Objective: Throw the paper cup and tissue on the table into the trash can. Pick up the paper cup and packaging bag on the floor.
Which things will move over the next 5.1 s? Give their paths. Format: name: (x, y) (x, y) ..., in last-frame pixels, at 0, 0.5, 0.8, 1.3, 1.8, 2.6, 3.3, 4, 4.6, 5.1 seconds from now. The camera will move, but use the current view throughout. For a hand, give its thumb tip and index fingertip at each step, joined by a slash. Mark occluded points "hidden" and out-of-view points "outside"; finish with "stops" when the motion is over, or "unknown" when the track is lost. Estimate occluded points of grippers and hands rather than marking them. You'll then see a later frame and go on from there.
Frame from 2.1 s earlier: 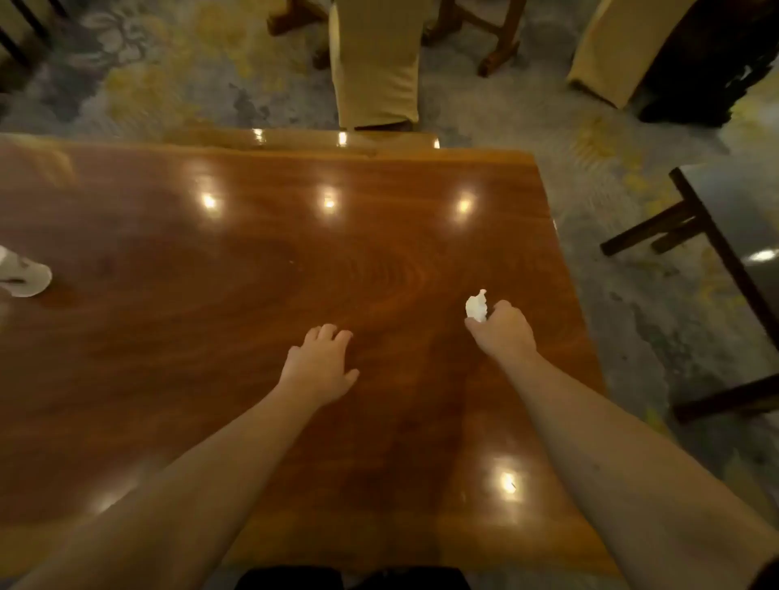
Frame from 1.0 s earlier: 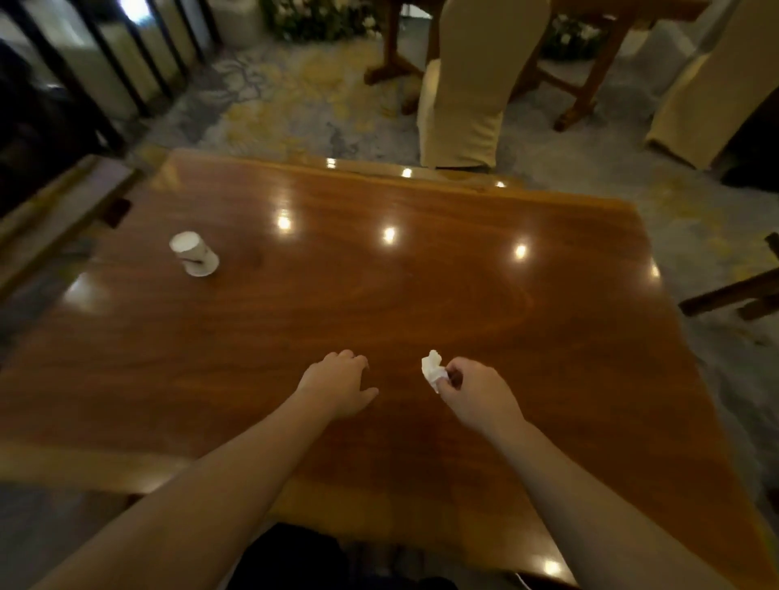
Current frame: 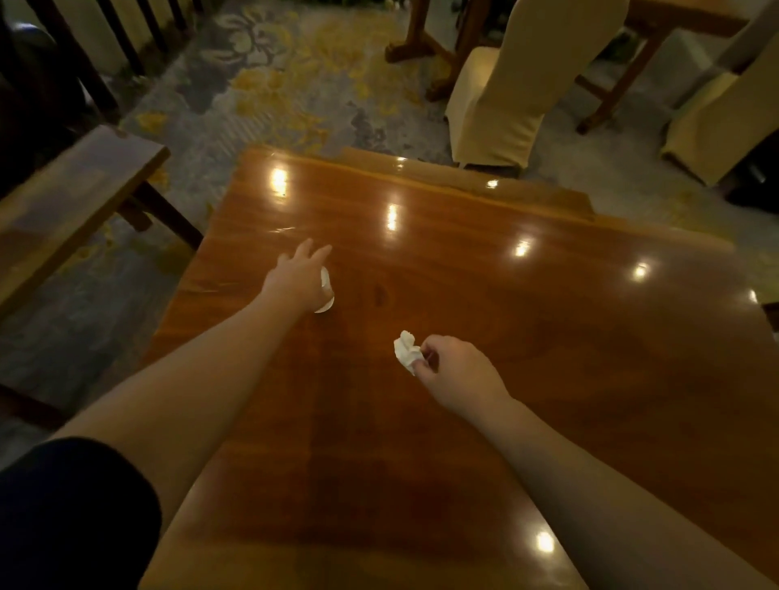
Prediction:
crumpled white tissue: (408, 352) (421, 349) (437, 363) (498, 471) outside outside outside (606, 578) (606, 578) hidden
white paper cup: (323, 290) (328, 320) (359, 382) (467, 577) outside outside (602, 585) (581, 558) (581, 558) hidden
left hand: (331, 294)/(328, 247) (338, 334)/(327, 294) (396, 415)/(367, 370) outside outside outside outside outside outside unknown
right hand: (414, 357)/(420, 354) (435, 366)/(440, 360) (492, 415)/(493, 409) outside outside outside outside outside outside outside

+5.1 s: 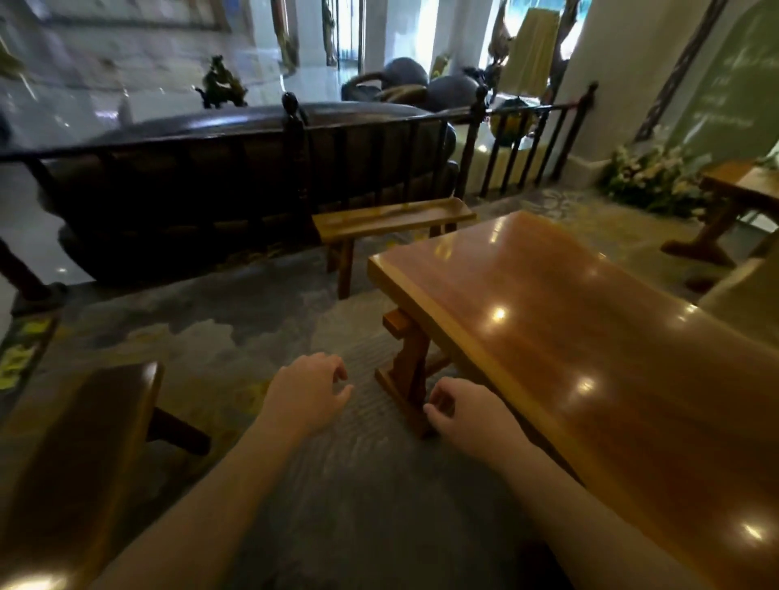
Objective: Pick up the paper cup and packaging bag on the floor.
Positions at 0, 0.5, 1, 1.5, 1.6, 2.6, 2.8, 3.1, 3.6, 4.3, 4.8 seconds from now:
white paper cup: hidden hidden hidden (455, 311) (455, 311) (455, 311) (455, 311) (455, 311) (455, 310) (450, 303) (494, 219)
left hand: (357, 385)/(347, 377) (326, 310)/(319, 306) (309, 228)/(305, 227) (320, 182)/(318, 180) (330, 180)/(328, 179) (431, 191)/(430, 193) (445, 200)/(443, 202) (445, 219)/(445, 221) (439, 282)/(447, 278) (446, 274)/(446, 276) (488, 191)/(488, 194)
right hand: (422, 409)/(426, 402) (352, 319)/(355, 319) (339, 234)/(343, 235) (345, 195)/(349, 199) (351, 194)/(355, 199) (437, 206)/(438, 208) (447, 214)/(447, 219) (454, 231)/(454, 233) (454, 291)/(461, 295) (450, 283)/(459, 287) (490, 195)/(502, 197)

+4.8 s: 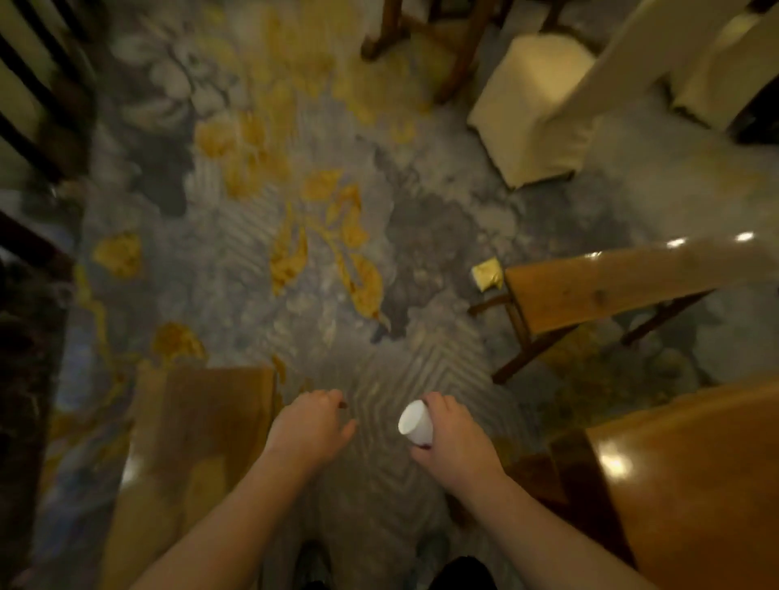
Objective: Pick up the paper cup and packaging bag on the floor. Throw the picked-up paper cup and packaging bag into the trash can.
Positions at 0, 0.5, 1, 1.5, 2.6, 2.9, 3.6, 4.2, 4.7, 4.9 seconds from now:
white paper cup: (417, 423) (502, 294) (564, 253) (566, 244) (511, 273) (519, 264) (623, 196) (757, 109) outside outside
yellow packaging bag: (488, 275) (488, 275) (488, 275) (488, 275) (492, 277) (510, 242) (625, 77) (763, 6) outside outside
left hand: (357, 417)/(344, 403) (422, 255)/(404, 245) (539, 190)/(521, 187) (553, 180)/(544, 178) (495, 269)/(486, 270) (505, 241)/(499, 243) (629, 78)/(618, 86) (751, 12)/outside outside outside
right hand: (405, 444)/(417, 400) (514, 288)/(530, 260) (586, 228)/(605, 212) (582, 202)/(600, 208) (522, 247)/(539, 249) (532, 236)/(547, 241) unknown

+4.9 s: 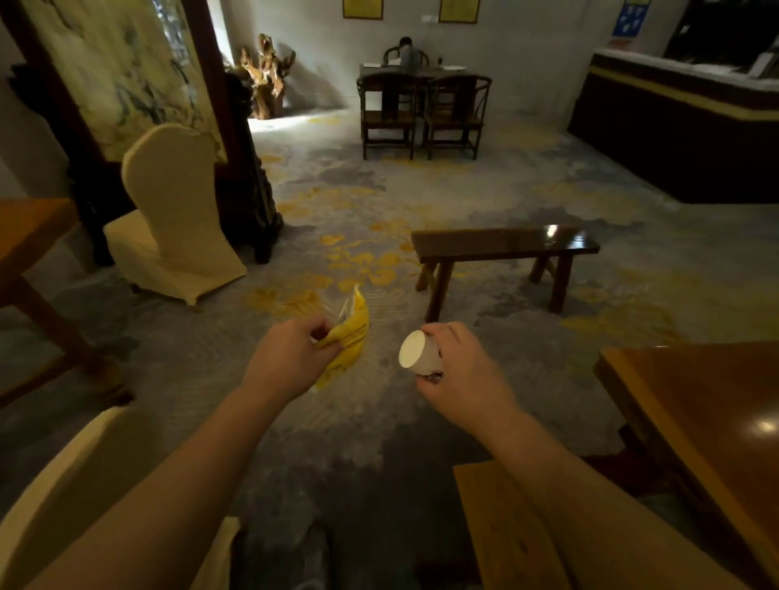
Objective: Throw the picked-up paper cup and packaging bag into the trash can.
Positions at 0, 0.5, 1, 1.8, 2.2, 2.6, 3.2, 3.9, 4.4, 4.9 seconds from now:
white paper cup: (422, 353) (438, 231) (509, 206) (643, 175) (717, 175) outside outside outside outside hidden
yellow packaging bag: (346, 336) (383, 213) (469, 184) (614, 157) (694, 159) outside outside outside outside outside
left hand: (342, 346)/(334, 347) (381, 224)/(371, 222) (464, 192)/(459, 190) (610, 163)/(605, 161) (688, 165)/(683, 162) (768, 179)/(764, 176) outside outside outside outside
right hand: (415, 376)/(423, 326) (428, 247)/(441, 216) (499, 212)/(516, 195) (635, 179)/(652, 169) (706, 177)/(731, 170) outside outside outside outside/(776, 400) outside/(775, 398)

